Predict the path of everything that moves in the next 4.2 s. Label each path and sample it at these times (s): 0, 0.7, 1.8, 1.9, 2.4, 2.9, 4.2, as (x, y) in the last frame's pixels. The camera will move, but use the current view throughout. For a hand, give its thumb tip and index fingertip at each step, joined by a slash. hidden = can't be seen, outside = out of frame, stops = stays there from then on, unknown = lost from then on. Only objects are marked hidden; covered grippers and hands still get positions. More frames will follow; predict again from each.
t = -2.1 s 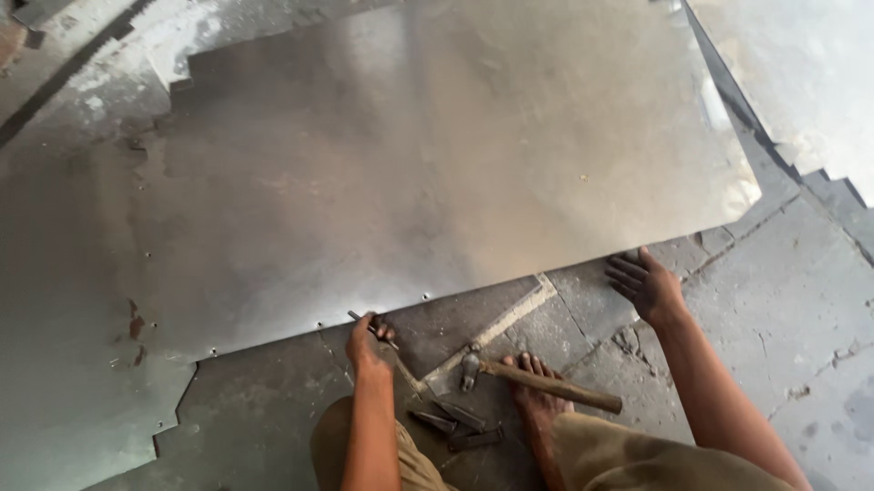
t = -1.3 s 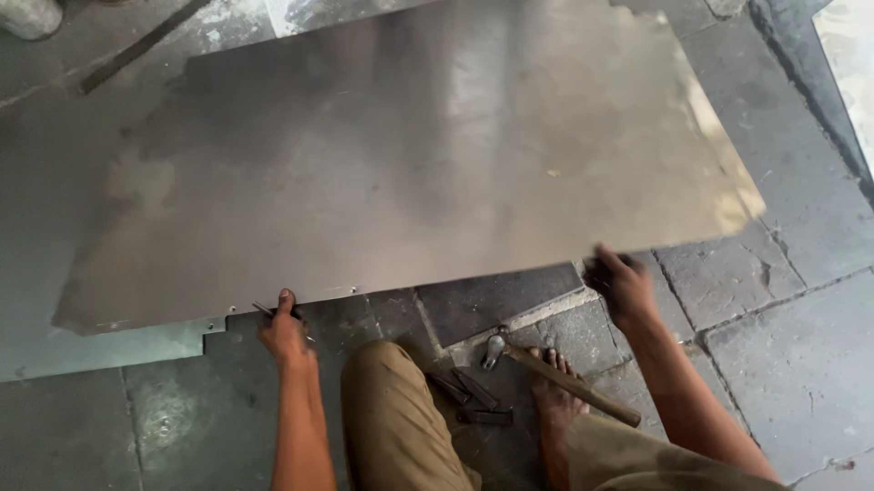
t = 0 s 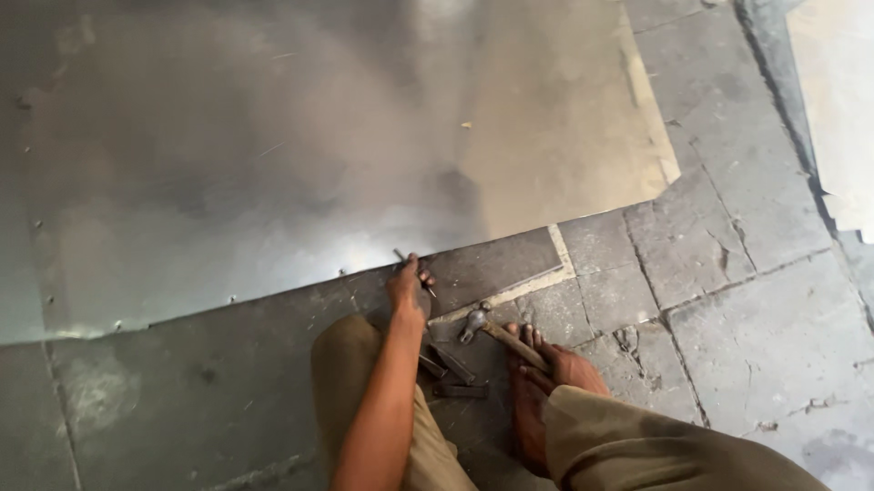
large notched metal sheet with punched holes: (348, 143) (345, 139) (345, 139) (345, 139) (345, 139) (354, 122) (244, 115)
ball-peen hammer with wooden handle: (519, 348) (521, 323) (505, 257) (509, 298) (506, 359) stops
thin steel punch: (415, 273) (419, 231) (448, 241) (444, 239) (445, 252) (446, 291) (407, 269)
left hand: (414, 256)/(421, 265) (434, 238)/(426, 234) (453, 243)/(447, 234) (451, 240)/(443, 231) (449, 251)/(449, 248) (456, 294)/(443, 295) (411, 261)/(410, 270)
right hand: (524, 372)/(535, 356) (535, 348)/(539, 343) (551, 276)/(559, 271) (533, 327)/(542, 314) (633, 218)/(618, 224) (661, 179)/(648, 182) (499, 316)/(521, 328)

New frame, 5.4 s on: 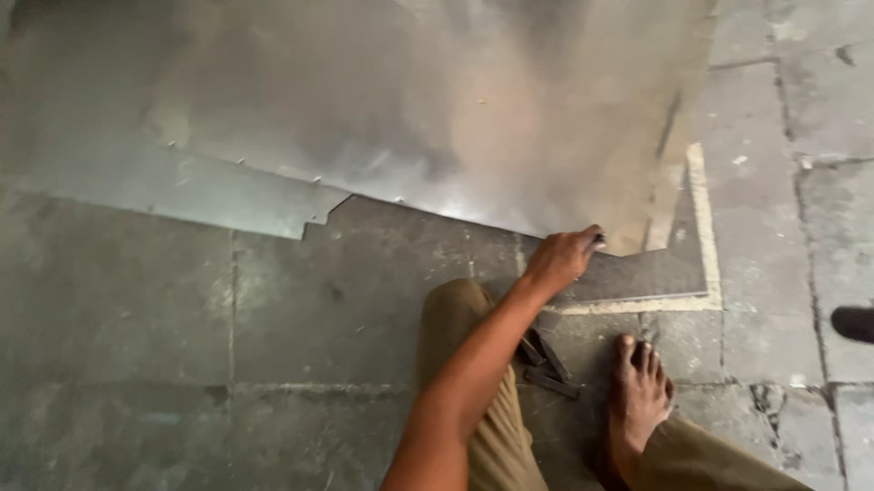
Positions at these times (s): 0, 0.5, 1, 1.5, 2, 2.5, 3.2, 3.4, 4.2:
large notched metal sheet with punched holes: (430, 89) (430, 89) (430, 89) (438, 66) (508, 79) (506, 94) (503, 82) stops
ball-peen hammer with wooden handle: hidden (800, 298) (620, 362) (627, 361) (627, 361) (627, 361) outside outside (746, 263)
thin steel punch: (598, 241) (593, 243) (590, 242) (437, 231) (536, 250) (536, 250) (589, 234) (595, 237) (600, 236)
left hand: (599, 242)/(601, 234) (597, 247)/(595, 241) (595, 236)/(587, 237) (438, 225)/(445, 225) (543, 241)/(549, 249) (543, 243)/(547, 247) (598, 236)/(589, 231) (600, 239)/(596, 230) (602, 238)/(600, 234)
right hand: (784, 329)/(818, 318) (720, 313)/(738, 314) (632, 330)/(636, 337) (647, 240)/(641, 252) (778, 261)/(766, 264) (780, 269)/(765, 270) (845, 335)/(856, 324) (724, 304)/(750, 279) (715, 300)/(743, 299)

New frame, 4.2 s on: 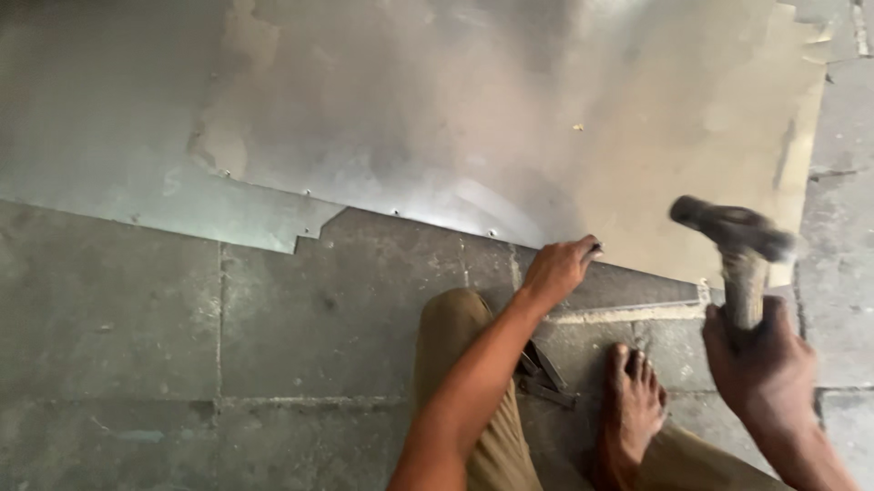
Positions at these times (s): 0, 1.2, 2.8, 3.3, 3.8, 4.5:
large notched metal sheet with punched holes: (505, 109) (509, 97) outside outside outside (782, 174)
ball-peen hammer with wooden handle: (743, 280) (611, 371) (611, 371) (611, 371) (606, 373) (599, 374)
thin steel punch: (595, 250) (445, 249) outside (655, 174) (598, 197) (529, 224)
left hand: (598, 252)/(595, 247) (433, 230)/(438, 232) outside/(813, 208) (679, 174)/(642, 181) (586, 273)/(559, 274) (549, 227)/(529, 230)
right hand: (713, 316)/(740, 314) (787, 220)/(787, 230) outside unknown

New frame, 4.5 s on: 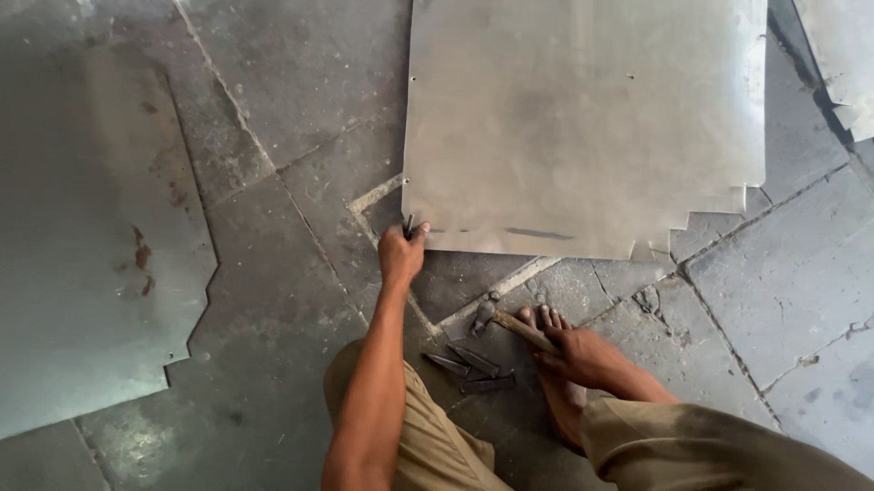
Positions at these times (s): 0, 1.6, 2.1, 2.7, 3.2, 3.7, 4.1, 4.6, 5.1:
large notched metal sheet with punched holes: (580, 102) (596, 84) (596, 84) (596, 84) (596, 84) (546, 92) (521, 75) (480, 135) (480, 135)
ball-peen hammer with wooden handle: (530, 334) (562, 248) (520, 258) (521, 264) (530, 302) (539, 327) (552, 328) (616, 272) (558, 284)
thin steel punch: (410, 228) (444, 233) (452, 239) (455, 240) (446, 232) (357, 212) (389, 224) (456, 276) (454, 323)
left hand: (428, 223)/(414, 232) (451, 231)/(447, 229) (461, 241)/(456, 229) (460, 242)/(456, 227) (449, 234)/(445, 232) (367, 213)/(365, 221) (383, 214)/(377, 236) (452, 280)/(451, 271) (441, 333)/(440, 320)
right hand: (540, 361)/(546, 338) (575, 284)/(595, 272) (561, 277)/(567, 265) (547, 295)/(555, 277) (543, 334)/(554, 319) (547, 359)/(554, 325) (557, 357)/(560, 325) (598, 306)/(616, 292) (569, 313)/(583, 302)

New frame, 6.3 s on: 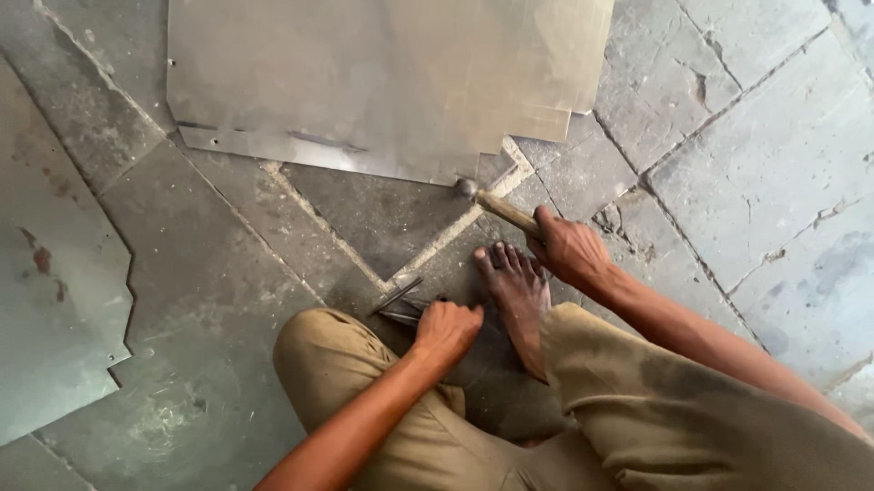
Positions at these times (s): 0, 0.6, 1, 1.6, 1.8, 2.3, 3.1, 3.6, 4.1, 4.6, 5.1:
ball-peen hammer with wooden handle: (513, 217) (527, 176) (499, 212) (548, 219) (575, 189) (869, 206) (686, 166) (579, 143) (529, 191) (815, 205) (587, 160)
thick steel chisel: hidden (425, 259) (368, 209) (432, 159) (434, 160) (446, 159) (448, 160) (442, 158) (450, 161) (441, 156) (443, 156)
left hand: (469, 320)/(471, 315) (425, 243)/(415, 237) (384, 209)/(360, 207) (440, 167)/(434, 150) (442, 172)/(435, 148) (447, 169)/(441, 146) (450, 172)/(447, 154) (451, 168)/(444, 147) (457, 168)/(454, 152) (448, 166)/(437, 146) (450, 167)/(444, 151)
right hand: (523, 233)/(542, 225) (539, 208)/(558, 203) (514, 236)/(530, 227) (557, 249)/(574, 248) (581, 230)/(599, 234) (519, 264)/(509, 242) (502, 262)/(482, 234) (575, 205)/(605, 204) (575, 215)/(584, 211) (680, 207)/(690, 204) (570, 213)/(598, 213)

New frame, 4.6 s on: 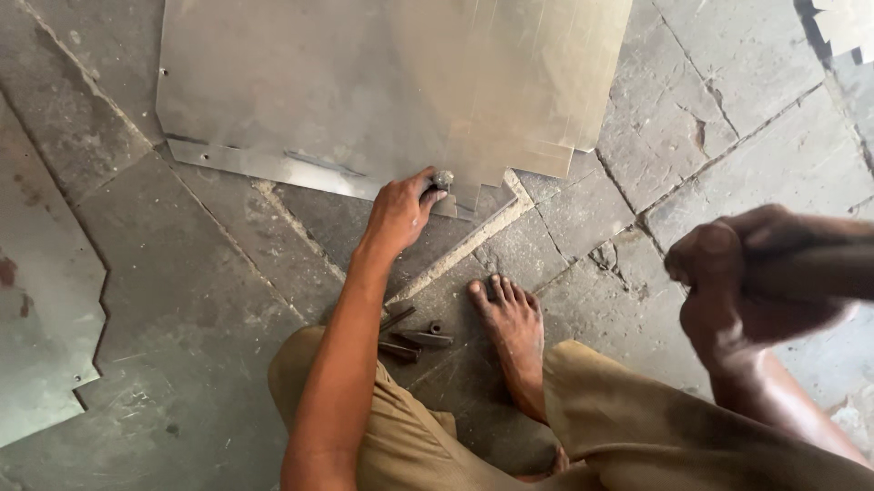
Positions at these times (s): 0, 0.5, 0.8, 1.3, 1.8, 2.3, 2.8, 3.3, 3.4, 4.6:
ball-peen hammer with wooden handle: (813, 273) (586, 200) (525, 216) (528, 221) (527, 251) (528, 247) (528, 246) (526, 232) (527, 228) (526, 243)
thick steel chisel: (438, 184) (441, 185) (446, 190) (436, 193) (449, 304) stops
small sheet metal offcut: hidden hidden hidden hidden (457, 208) (461, 201) (449, 200) (443, 191) (416, 178) hidden
left hand: (445, 192)/(434, 170) (446, 193)/(440, 176) (450, 196)/(448, 186) (445, 204)/(438, 192) (446, 215)/(448, 177) (459, 181)/(438, 173) (448, 195)/(434, 200) (439, 183)/(433, 183) (428, 190)/(419, 196) (389, 225)/(369, 234)
right hand: (679, 261)/(689, 259) (568, 252)/(595, 254) (550, 256)/(569, 251) (536, 270)/(556, 263) (525, 279)/(526, 292) (523, 278)/(525, 291) (525, 278)/(526, 292) (533, 272)/(543, 226) (534, 271)/(542, 222) (531, 272)/(524, 234)

